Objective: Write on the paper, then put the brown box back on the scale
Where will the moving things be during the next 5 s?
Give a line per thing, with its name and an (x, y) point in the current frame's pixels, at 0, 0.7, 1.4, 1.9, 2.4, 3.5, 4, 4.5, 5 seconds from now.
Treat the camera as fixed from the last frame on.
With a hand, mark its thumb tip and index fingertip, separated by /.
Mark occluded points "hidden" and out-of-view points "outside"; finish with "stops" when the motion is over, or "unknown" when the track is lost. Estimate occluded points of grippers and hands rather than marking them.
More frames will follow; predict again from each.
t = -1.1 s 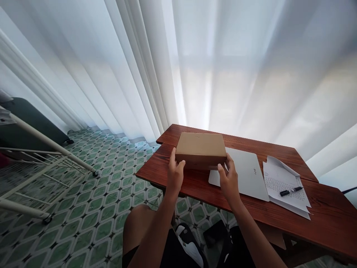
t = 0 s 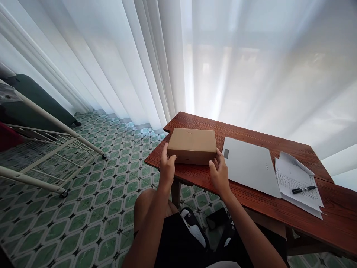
black pen: (304, 189) (304, 189) (304, 189) (304, 189) (297, 187) (342, 205) stops
right hand: (211, 160)/(216, 147) (222, 165)/(221, 152) (287, 199)/(281, 205) (321, 195)/(318, 189) (309, 188)/(305, 185) (313, 189)/(316, 198) stops

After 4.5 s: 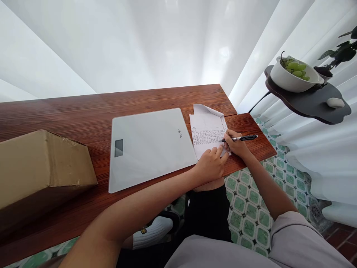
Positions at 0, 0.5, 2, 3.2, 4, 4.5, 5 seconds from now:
black pen: (241, 138) (241, 138) (233, 132) (219, 130) stops
left hand: (222, 163)/(225, 154) (222, 164)/(225, 154) (222, 163)/(225, 156) (193, 169)/(199, 164) (93, 202)/(105, 195) (51, 233)/(63, 226) unknown
right hand: (224, 134)/(227, 141) (223, 134)/(227, 142) (229, 128)/(230, 122) (232, 126)/(227, 128) (233, 125)/(230, 132) unknown

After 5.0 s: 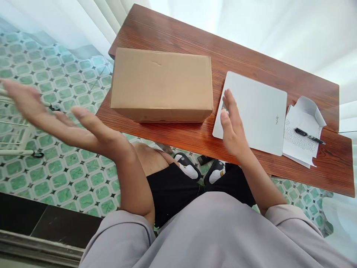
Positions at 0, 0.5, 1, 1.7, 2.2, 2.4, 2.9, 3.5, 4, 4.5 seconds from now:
brown cardboard box: (162, 84) (165, 85) (165, 85) (178, 75) (260, 86) (280, 94) (287, 105) (288, 113) (292, 115) (328, 125)
left hand: (79, 108)/(31, 80) (119, 107)/(119, 93) (120, 108)/(120, 94) (129, 107)/(131, 89) (222, 108)/(220, 84) (243, 110)/(239, 88) (248, 114)/(244, 95) (243, 120)/(239, 103) (243, 124)/(240, 107) (263, 178)/(277, 175)
right hand: (223, 115)/(226, 87) (206, 113)/(206, 89) (202, 120)/(203, 92) (221, 128)/(228, 92) (291, 142)/(292, 125) (304, 147)/(306, 134) (308, 150)/(309, 133) (303, 149)/(301, 140) (299, 149)/(297, 138) outside/(335, 185)

